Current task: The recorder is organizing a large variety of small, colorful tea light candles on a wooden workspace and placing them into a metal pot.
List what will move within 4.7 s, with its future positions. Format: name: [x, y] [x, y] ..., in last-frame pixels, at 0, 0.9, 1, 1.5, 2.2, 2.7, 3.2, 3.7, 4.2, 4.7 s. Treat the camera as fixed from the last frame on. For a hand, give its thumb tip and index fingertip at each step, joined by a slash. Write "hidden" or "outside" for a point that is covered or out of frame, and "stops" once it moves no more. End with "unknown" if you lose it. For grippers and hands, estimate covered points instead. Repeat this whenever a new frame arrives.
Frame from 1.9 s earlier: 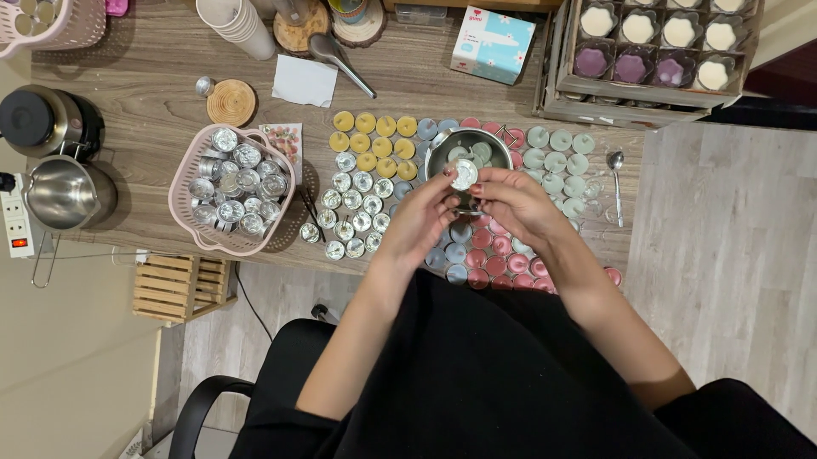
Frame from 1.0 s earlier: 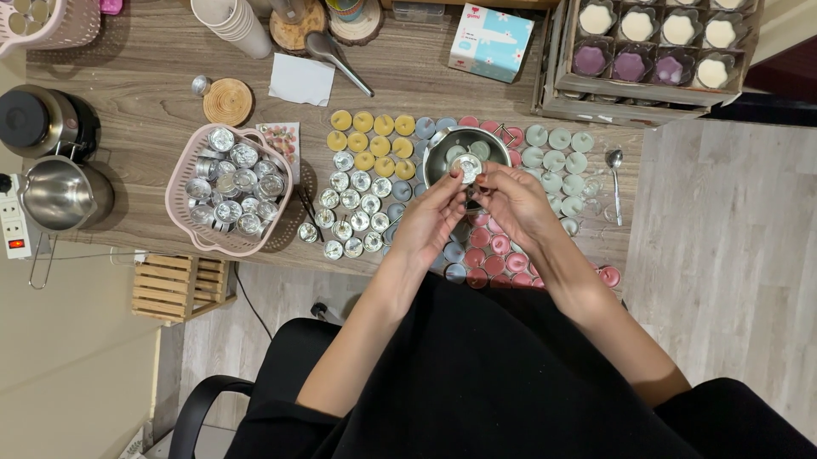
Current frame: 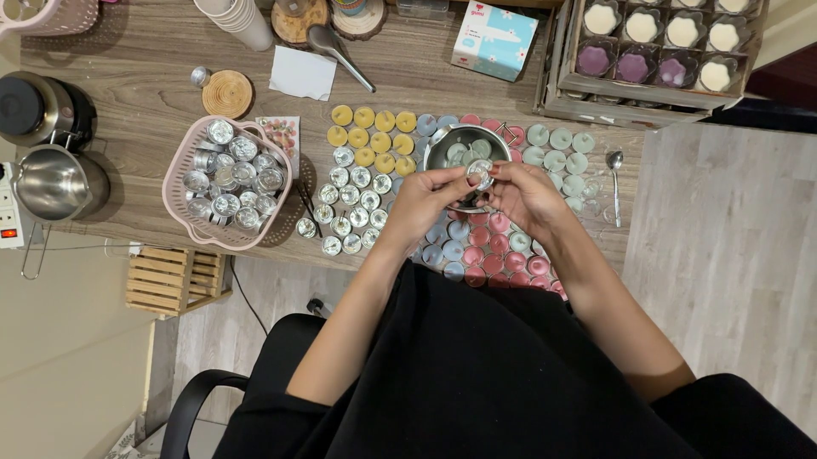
green tea light in aluminium cup: [480, 175] [480, 180] [480, 177] [479, 177] [478, 182] [478, 186] [479, 192] [478, 195] [427, 214] [220, 214]
left hand: [470, 181]/[479, 174] [471, 187]/[480, 182] [469, 185]/[479, 178] [470, 186]/[475, 181] [469, 188]/[474, 184] [471, 192]/[474, 188] [471, 195]/[476, 193] [473, 201]/[476, 199] [421, 220]/[425, 216] [223, 212]/[218, 210]
right hand: [496, 167]/[483, 168] [493, 171]/[483, 171] [496, 172]/[484, 164] [492, 171]/[484, 173] [486, 173]/[481, 174] [488, 179]/[479, 177] [487, 180]/[484, 184] [484, 187]/[477, 189] [470, 174]/[470, 169] [472, 172]/[474, 161]

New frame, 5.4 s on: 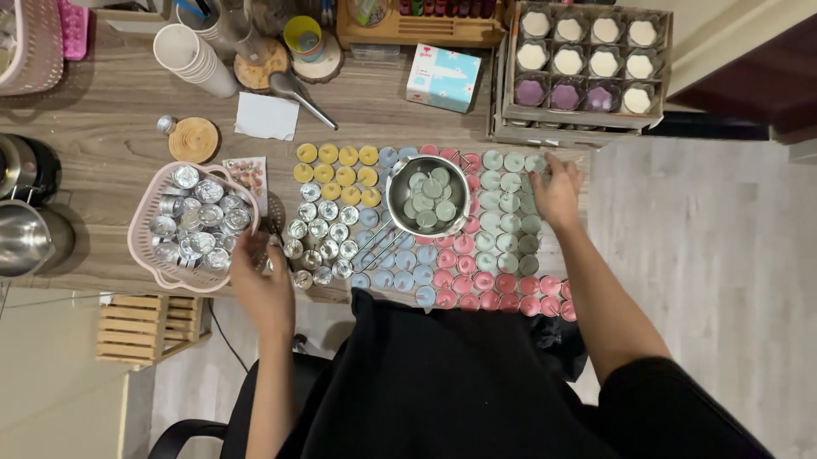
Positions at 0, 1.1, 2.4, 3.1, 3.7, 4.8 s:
green tea light in aluminium cup: [535, 164] [452, 215] [278, 205] hidden hidden hidden
left hand: [269, 245]/[249, 231] [461, 242]/[451, 196] [289, 218]/[273, 197] [213, 234]/[169, 232] [266, 240]/[228, 227] [372, 206]/[332, 175]
right hand: [535, 175]/[549, 158] [465, 218]/[449, 208] [455, 212]/[457, 204] [523, 192]/[524, 173] [521, 196]/[525, 175] [569, 210]/[575, 197]

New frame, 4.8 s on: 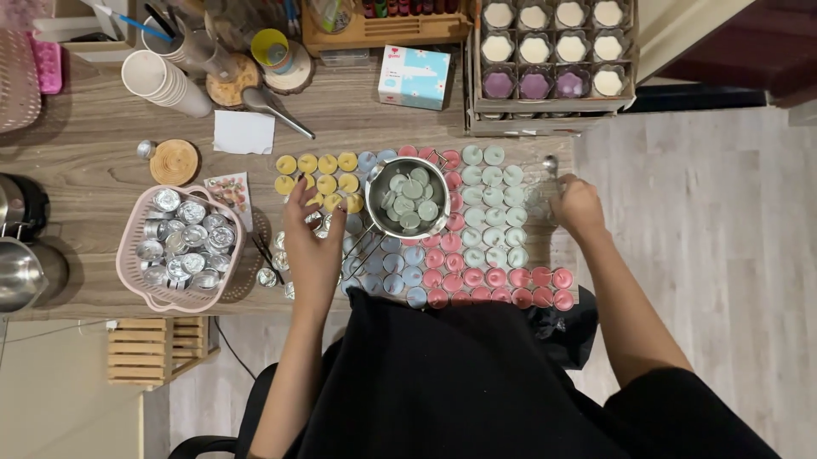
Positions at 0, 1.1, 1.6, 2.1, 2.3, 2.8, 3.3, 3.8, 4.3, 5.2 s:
small metal spoon: [553, 176] [551, 199] [542, 206] [561, 196] [548, 173] [537, 163] [527, 160] [549, 208] [508, 223] [542, 232]
left hand: [343, 207]/[301, 179] [339, 224]/[312, 199] [343, 222]/[318, 198] [358, 216]/[333, 190] [359, 219]/[335, 191] [352, 222]/[326, 199] [342, 223]/[319, 199] [359, 225]/[338, 198] [370, 226]/[350, 198] [377, 231]/[361, 203]
right hand: [555, 195]/[561, 182] [567, 200]/[563, 202] [555, 211]/[549, 216] [572, 206]/[564, 208] [557, 188]/[555, 178] [545, 170]/[540, 167] [537, 165]/[541, 172] [563, 209]/[564, 214] [512, 229]/[509, 224] [547, 238]/[545, 245]

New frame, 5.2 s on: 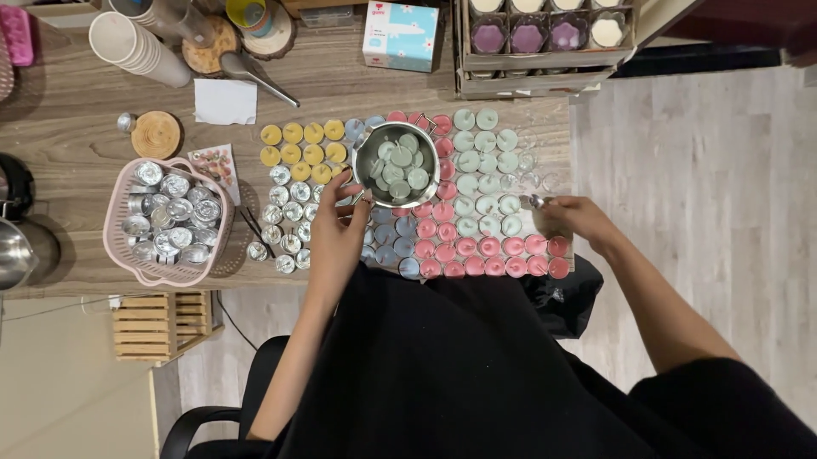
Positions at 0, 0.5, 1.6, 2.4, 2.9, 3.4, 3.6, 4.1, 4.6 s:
green tea light in aluminium cup: hidden hidden hidden [452, 195] [423, 194] [391, 209] [375, 205] [172, 239] hidden
left hand: [367, 203]/[350, 175] [367, 201]/[350, 174] [371, 204]/[351, 180] [464, 217]/[447, 165] [429, 212]/[418, 175] [386, 215]/[394, 194] [359, 208]/[377, 192] [192, 233]/[158, 216] [224, 223]/[180, 210]
right hand: [549, 211]/[547, 218] [541, 208]/[541, 214] [468, 175]/[463, 157] [466, 181]/[451, 176] [447, 191]/[433, 192] [405, 214]/[405, 216] [402, 201]/[403, 210] [478, 161]/[481, 153] [539, 216]/[543, 212]

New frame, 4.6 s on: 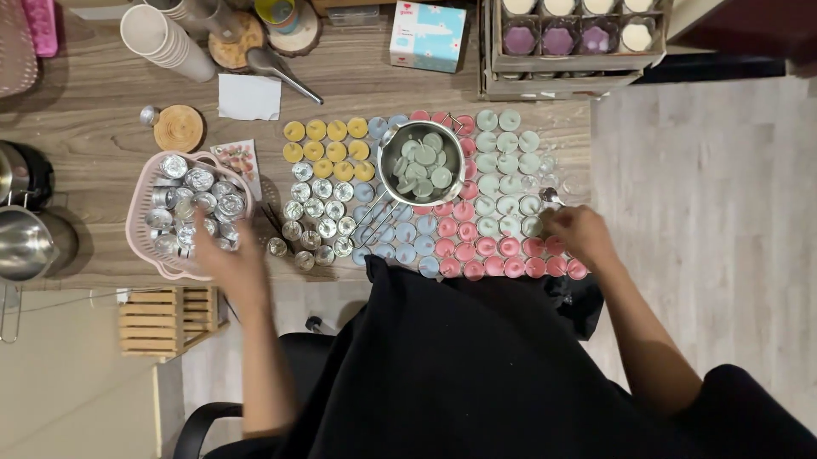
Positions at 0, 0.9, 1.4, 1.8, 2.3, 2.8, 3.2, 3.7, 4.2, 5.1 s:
small metal spoon: [558, 201] [558, 201] [558, 201] [574, 203] [605, 180] [563, 194] [598, 178] [585, 186] [567, 186] [561, 187]
green tea light in aluminium cup: [529, 205] [529, 205] [529, 205] [529, 205] [529, 205] [529, 205] [529, 205] [529, 205] [514, 208] [544, 213]
green tea light in aluminium cup: [531, 226] [531, 226] [531, 226] [531, 226] [531, 226] [538, 226] [580, 230] stops
left hand: [243, 221]/[200, 208] [450, 240]/[445, 208] [447, 234]/[440, 203] [467, 240]/[462, 208] [504, 253]/[504, 231] [509, 250]/[511, 228] [502, 240]/[503, 220] [504, 236]/[503, 213] [505, 232]/[503, 208] [523, 222]/[547, 208]
right hand: [553, 220]/[557, 216] [562, 241]/[572, 228] [557, 246]/[580, 233] [564, 213]/[577, 197] [575, 189]/[573, 185] [547, 202]/[542, 202] [581, 178]/[577, 178] [568, 185]/[563, 185] [552, 186]/[546, 186] [561, 196]/[563, 198]

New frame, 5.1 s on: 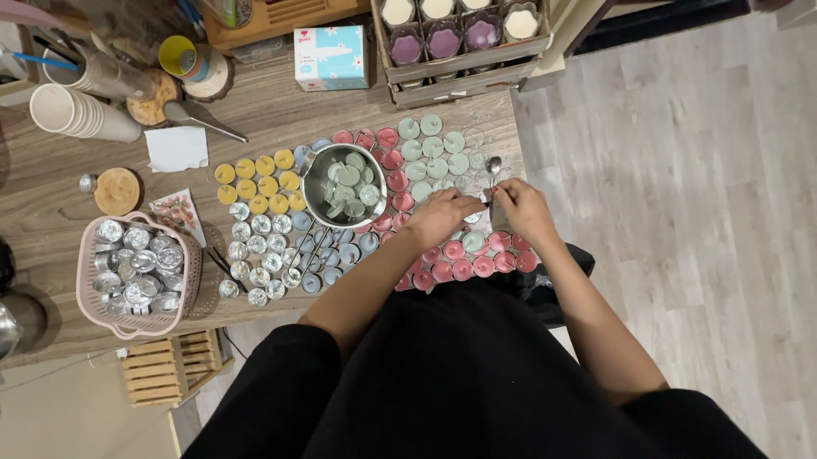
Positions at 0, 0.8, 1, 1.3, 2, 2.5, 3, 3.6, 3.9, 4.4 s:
green tea light in aluminium cup: [474, 213] [414, 218] [374, 235] [314, 253] [135, 284] hidden hidden hidden hidden hidden
green tea light in aluminium cup: [472, 241] hidden hidden hidden hidden hidden [465, 242] [469, 228] [474, 218] [382, 237]
left hand: [461, 223]/[483, 206] [406, 215]/[422, 211] [370, 229]/[382, 223] [321, 245]/[336, 239] [150, 288]/[122, 274] [167, 266]/[148, 252] [197, 245]/[182, 226] [299, 246]/[285, 217] [299, 257]/[283, 230] [336, 291]/[311, 230]
right hand: [495, 191]/[500, 192] [423, 217]/[419, 195] [387, 233]/[386, 220] [331, 247]/[335, 239] [417, 195]/[423, 178] [462, 242]/[472, 246] [463, 243]/[482, 226] [473, 242]/[474, 219] [472, 229]/[486, 208] [400, 235]/[383, 214]

